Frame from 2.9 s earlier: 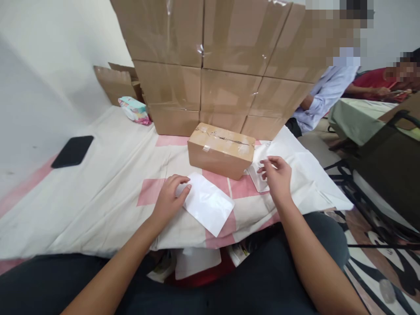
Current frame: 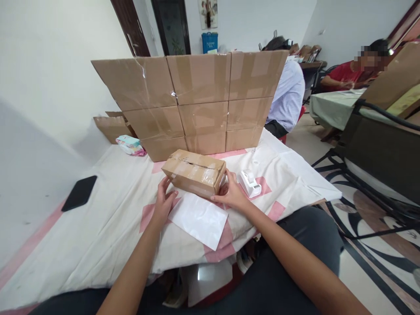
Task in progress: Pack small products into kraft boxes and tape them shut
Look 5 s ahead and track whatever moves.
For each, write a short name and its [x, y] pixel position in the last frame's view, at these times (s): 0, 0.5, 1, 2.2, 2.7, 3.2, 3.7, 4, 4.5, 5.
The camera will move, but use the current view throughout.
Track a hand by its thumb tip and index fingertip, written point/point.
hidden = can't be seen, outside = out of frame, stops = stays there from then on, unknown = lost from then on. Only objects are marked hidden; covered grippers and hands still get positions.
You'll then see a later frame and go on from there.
taped kraft box with white label: [194, 173] [244, 155] [279, 142] stops
kraft box with torn flaps: [113, 127] [113, 127] [113, 127] [113, 127] [113, 127] [113, 127] [113, 127] [113, 127] [114, 125] [109, 136]
pack of wet wipes: [131, 146] [131, 146] [131, 146] [131, 146] [131, 146] [131, 146] [131, 146] [131, 146] [131, 146] [126, 159]
white paper sheet: [199, 219] [199, 219] [199, 219] [199, 219] [199, 219] [199, 219] [194, 191] [193, 180] [131, 181] [125, 185]
left hand: [175, 191]/[168, 177] [178, 193]/[172, 181] [180, 194]/[177, 183] unknown

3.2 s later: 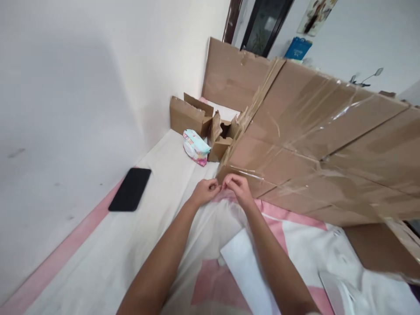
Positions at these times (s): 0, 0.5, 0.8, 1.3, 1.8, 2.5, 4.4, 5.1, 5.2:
kraft box with torn flaps: [190, 116] [190, 116] [190, 116] [189, 116] [182, 130] [180, 126] [309, 261] [311, 256] [311, 256]
pack of wet wipes: [196, 147] [196, 147] [196, 147] [196, 147] [186, 164] hidden [290, 300] [278, 290] [278, 290]
white paper sheet: [246, 271] [258, 260] [264, 255] [195, 216] [186, 216] hidden outside [217, 284] [217, 278]
right hand: [225, 179]/[227, 187] [228, 154]/[229, 168] [193, 126]/[192, 126] [192, 131]/[199, 125] [182, 149]/[189, 147] [187, 158]/[192, 151] outside/[327, 284] outside/[352, 290] outside/[352, 290]

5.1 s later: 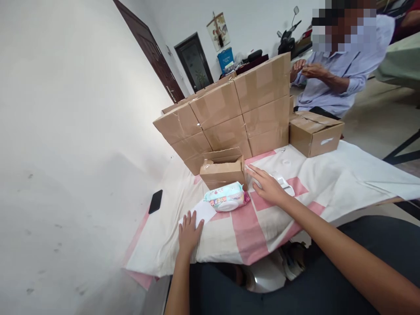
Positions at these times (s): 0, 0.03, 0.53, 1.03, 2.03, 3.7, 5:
kraft box with torn flaps: [222, 170] [222, 170] [222, 170] [222, 170] [222, 170] [223, 169] [228, 183]
pack of wet wipes: [227, 197] [227, 197] [227, 197] [227, 197] [227, 197] [227, 197] [223, 226]
white paper sheet: [200, 214] [200, 211] [189, 203] [190, 191] [191, 198] hidden [207, 185]
left hand: [201, 220]/[195, 212] [200, 219]/[193, 212] [206, 189]/[203, 184] [206, 180]/[202, 178] [206, 189]/[203, 184] [203, 178]/[203, 176] [213, 236]/[200, 218]
right hand: [256, 182]/[245, 170] [257, 182]/[246, 170] [254, 191]/[242, 182] [252, 194]/[241, 184] [251, 194]/[241, 186] [250, 185]/[242, 175] [253, 182]/[248, 183]

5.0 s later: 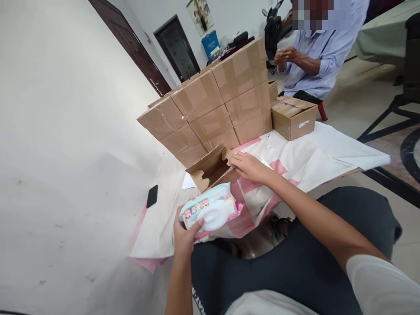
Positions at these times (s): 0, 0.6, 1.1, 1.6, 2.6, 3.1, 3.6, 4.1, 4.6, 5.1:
kraft box with torn flaps: [211, 170] [217, 185] [212, 177] [224, 173] [230, 170] [231, 167] [229, 171] [227, 177] [227, 172] [220, 169]
pack of wet wipes: [210, 208] [202, 182] [208, 178] [220, 171] [225, 169] [227, 169] [228, 170] [229, 170] [232, 170] [226, 168]
left hand: [201, 217]/[190, 204] [189, 180]/[187, 176] [201, 175]/[191, 176] [217, 166]/[212, 165] [219, 166]/[215, 165] unknown
right hand: [236, 168]/[232, 169] [234, 176]/[230, 177] [232, 184]/[228, 186] [228, 189]/[225, 192] [230, 183]/[227, 187] [231, 182]/[228, 186] [232, 188]/[229, 190] [230, 195]/[228, 195] [232, 187]/[230, 190] [230, 181]/[231, 185]

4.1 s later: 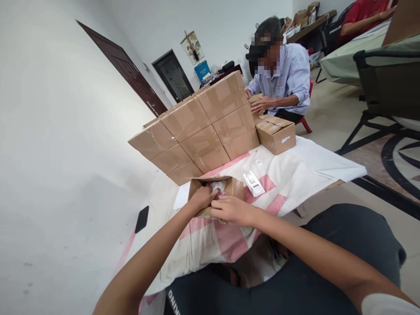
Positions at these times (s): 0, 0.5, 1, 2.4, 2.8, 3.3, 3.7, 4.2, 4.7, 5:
kraft box with torn flaps: [216, 195] [216, 190] [208, 188] [203, 196] [202, 203] stops
pack of wet wipes: [217, 188] [219, 189] [213, 186] [190, 201] [190, 201] hidden hidden hidden hidden hidden
left hand: [219, 190]/[213, 192] [221, 195]/[220, 184] [213, 190]/[213, 187] [178, 289]/[176, 282] [181, 256]/[187, 259] [186, 216]/[184, 207] [190, 218]/[188, 207] [182, 207]/[186, 196] [180, 200]/[182, 195] [184, 200]/[188, 197]
right hand: [219, 214]/[217, 215] [220, 207]/[218, 210] [218, 200]/[219, 204] [217, 192]/[216, 192] [219, 193]/[223, 196] [220, 189]/[219, 184] [222, 189]/[219, 174] stops

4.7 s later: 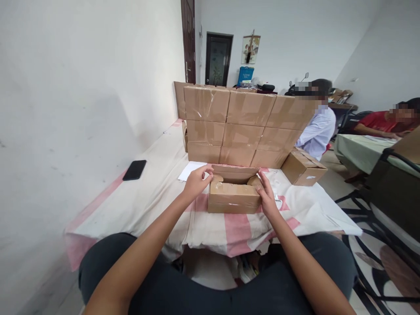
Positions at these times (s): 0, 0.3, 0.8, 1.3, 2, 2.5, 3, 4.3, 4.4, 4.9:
left hand: [211, 176]/[214, 172] [215, 178]/[216, 178] [212, 175]/[215, 179] [211, 172]/[213, 175] [216, 172]/[215, 167] [218, 174]/[219, 174] [220, 180]/[218, 174] [203, 177]/[206, 182] [203, 178]/[206, 182] [202, 185]/[201, 188]
right hand: [257, 187]/[260, 172] [258, 186]/[260, 172] [259, 188]/[261, 173] [258, 188]/[254, 180] [258, 188]/[253, 185] [258, 188]/[253, 187] [258, 188]/[253, 187] [280, 181]/[278, 181] [280, 179]/[278, 178] [277, 172]/[276, 173]

